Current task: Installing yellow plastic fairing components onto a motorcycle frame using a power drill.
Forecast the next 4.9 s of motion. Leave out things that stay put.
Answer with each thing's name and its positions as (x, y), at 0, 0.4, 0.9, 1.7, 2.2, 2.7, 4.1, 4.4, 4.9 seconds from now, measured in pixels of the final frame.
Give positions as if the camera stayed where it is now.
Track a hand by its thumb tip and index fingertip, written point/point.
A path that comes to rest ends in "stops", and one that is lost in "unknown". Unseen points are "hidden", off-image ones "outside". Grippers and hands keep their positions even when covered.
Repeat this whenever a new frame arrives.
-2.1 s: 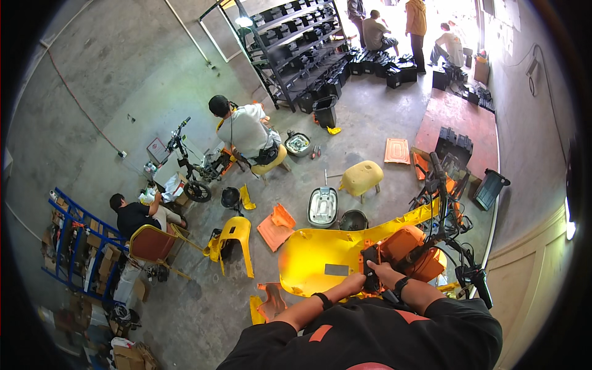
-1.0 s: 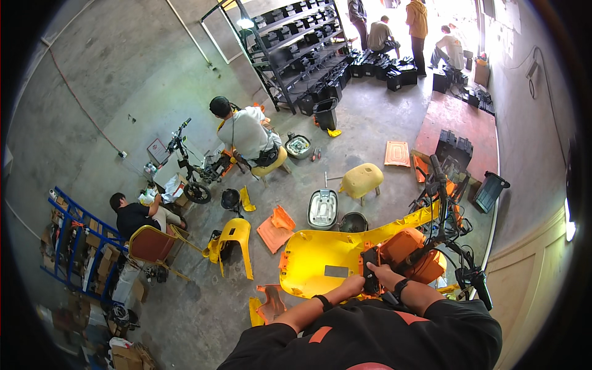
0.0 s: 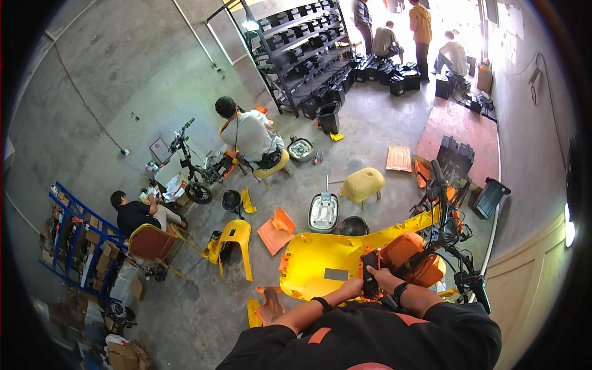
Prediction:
large yellow plastic fairing with black and orange fitting: (331, 262) (331, 260) (330, 262) (322, 261) stops
left hand: (363, 292)/(361, 288) (364, 278)/(353, 284) (370, 272)/(367, 276) (346, 261)/(348, 264) (358, 244)/(359, 248) (361, 245)/(359, 243) (366, 253)/(365, 250) stops
right hand: (370, 266)/(374, 274) (369, 267)/(369, 270) (366, 264)/(369, 271) (362, 265)/(361, 263) (357, 269)/(358, 268) stops

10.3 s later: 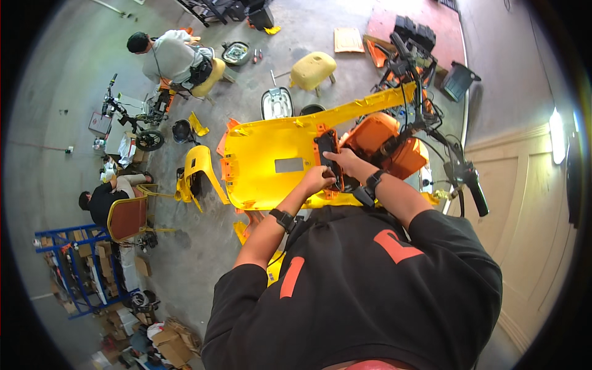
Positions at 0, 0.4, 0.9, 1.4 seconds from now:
left hand: (335, 180)/(333, 179) (340, 186)/(341, 180) (337, 194)/(336, 192) (343, 189)/(345, 187)

